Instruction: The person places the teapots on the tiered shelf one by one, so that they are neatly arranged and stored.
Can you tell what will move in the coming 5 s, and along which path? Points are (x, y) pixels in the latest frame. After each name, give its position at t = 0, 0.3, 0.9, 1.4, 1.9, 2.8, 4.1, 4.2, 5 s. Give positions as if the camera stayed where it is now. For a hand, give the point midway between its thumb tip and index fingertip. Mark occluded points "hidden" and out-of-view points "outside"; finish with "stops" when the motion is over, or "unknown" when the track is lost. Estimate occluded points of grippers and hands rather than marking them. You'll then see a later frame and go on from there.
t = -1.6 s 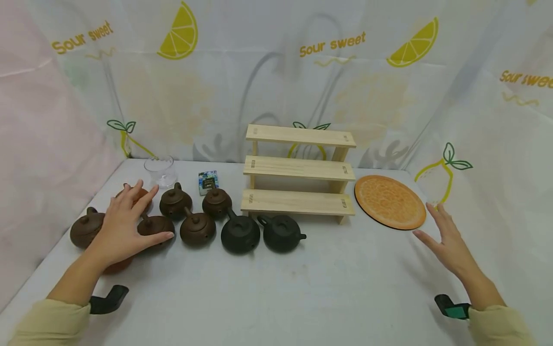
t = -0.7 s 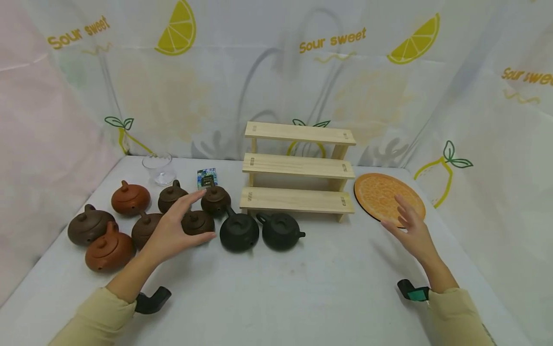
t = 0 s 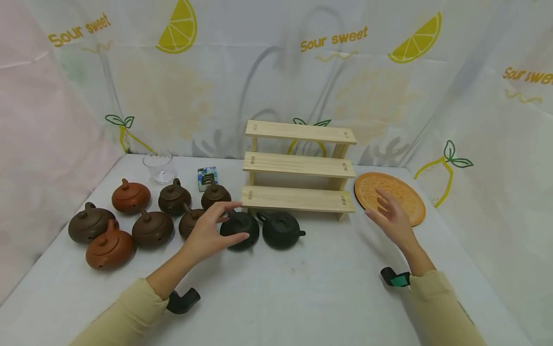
black clay teapot: (281, 230) (281, 230) (283, 228) (289, 229) (291, 227) (301, 238) (305, 200) (304, 191) (313, 151)
left hand: (240, 220) (264, 223) (288, 224) (289, 228) (292, 222) (301, 232) (303, 195) (302, 186) (314, 144)
right hand: (367, 200) (360, 194) (348, 183) (345, 185) stops

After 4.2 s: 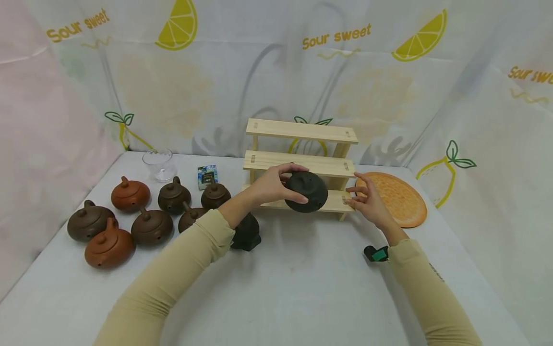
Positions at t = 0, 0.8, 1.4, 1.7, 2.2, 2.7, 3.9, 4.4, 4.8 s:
black clay teapot: (305, 191) (315, 151) (314, 131) (315, 129) (316, 129) (318, 127) (330, 128) stops
left hand: (303, 185) (315, 144) (315, 124) (312, 121) (317, 126) (315, 122) (301, 138) (273, 162) (255, 180)

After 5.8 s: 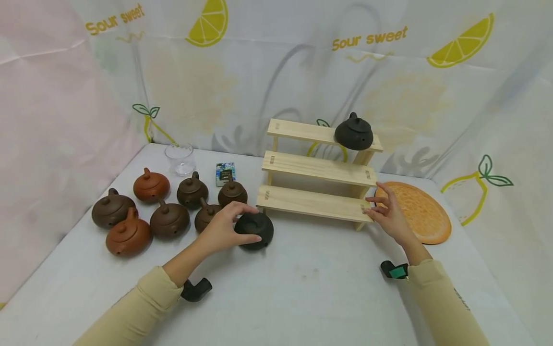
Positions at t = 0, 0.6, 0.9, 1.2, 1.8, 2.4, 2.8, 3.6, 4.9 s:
black clay teapot: (254, 230) (254, 230) (256, 230) (257, 231) (256, 234) (261, 224) (270, 207) (291, 178) (314, 130)
left hand: (254, 227) (260, 229) (261, 230) (264, 231) (263, 235) (265, 226) (274, 211) (294, 181) (319, 129)

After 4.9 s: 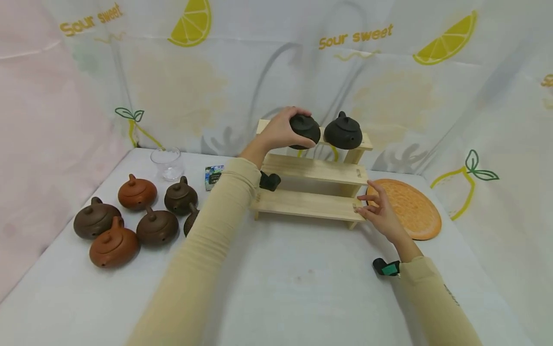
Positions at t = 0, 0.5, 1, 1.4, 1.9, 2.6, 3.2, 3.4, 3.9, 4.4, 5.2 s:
left hand: (308, 130) (310, 128) (305, 131) (306, 130) (301, 130) (262, 145) (237, 164) (226, 169) (205, 190) (196, 218) (205, 233)

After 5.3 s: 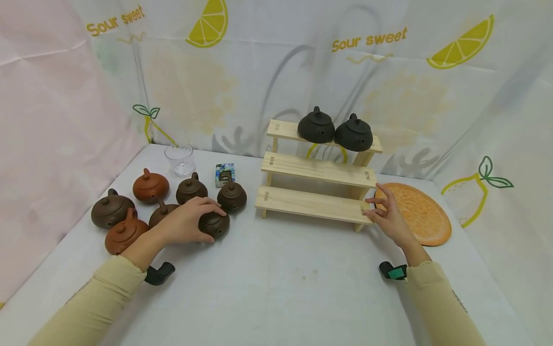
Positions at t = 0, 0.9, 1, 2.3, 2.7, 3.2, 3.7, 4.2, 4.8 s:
brown clay teapot: (213, 223) (220, 224) (222, 225) (242, 169) (254, 148) (269, 128) (278, 122) stops
left hand: (215, 229) (219, 225) (219, 225) (235, 168) (248, 146) (265, 126) (274, 119) (272, 117) (259, 127)

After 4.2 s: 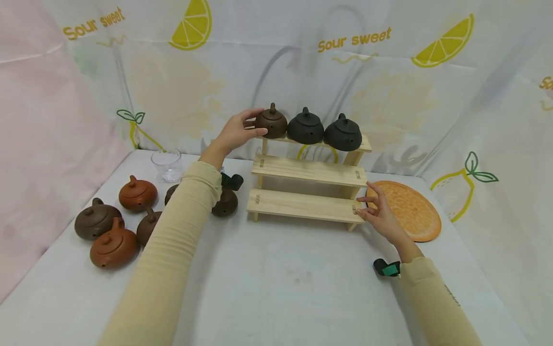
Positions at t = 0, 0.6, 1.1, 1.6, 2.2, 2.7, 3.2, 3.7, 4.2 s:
brown clay teapot: (225, 202) (225, 202) (225, 202) (225, 202) (225, 202) (222, 201) (223, 202) (222, 194) (232, 183)
left hand: (260, 119) (248, 129) (230, 152) (222, 174) (223, 193) (223, 198) (224, 199) (221, 191) (231, 181)

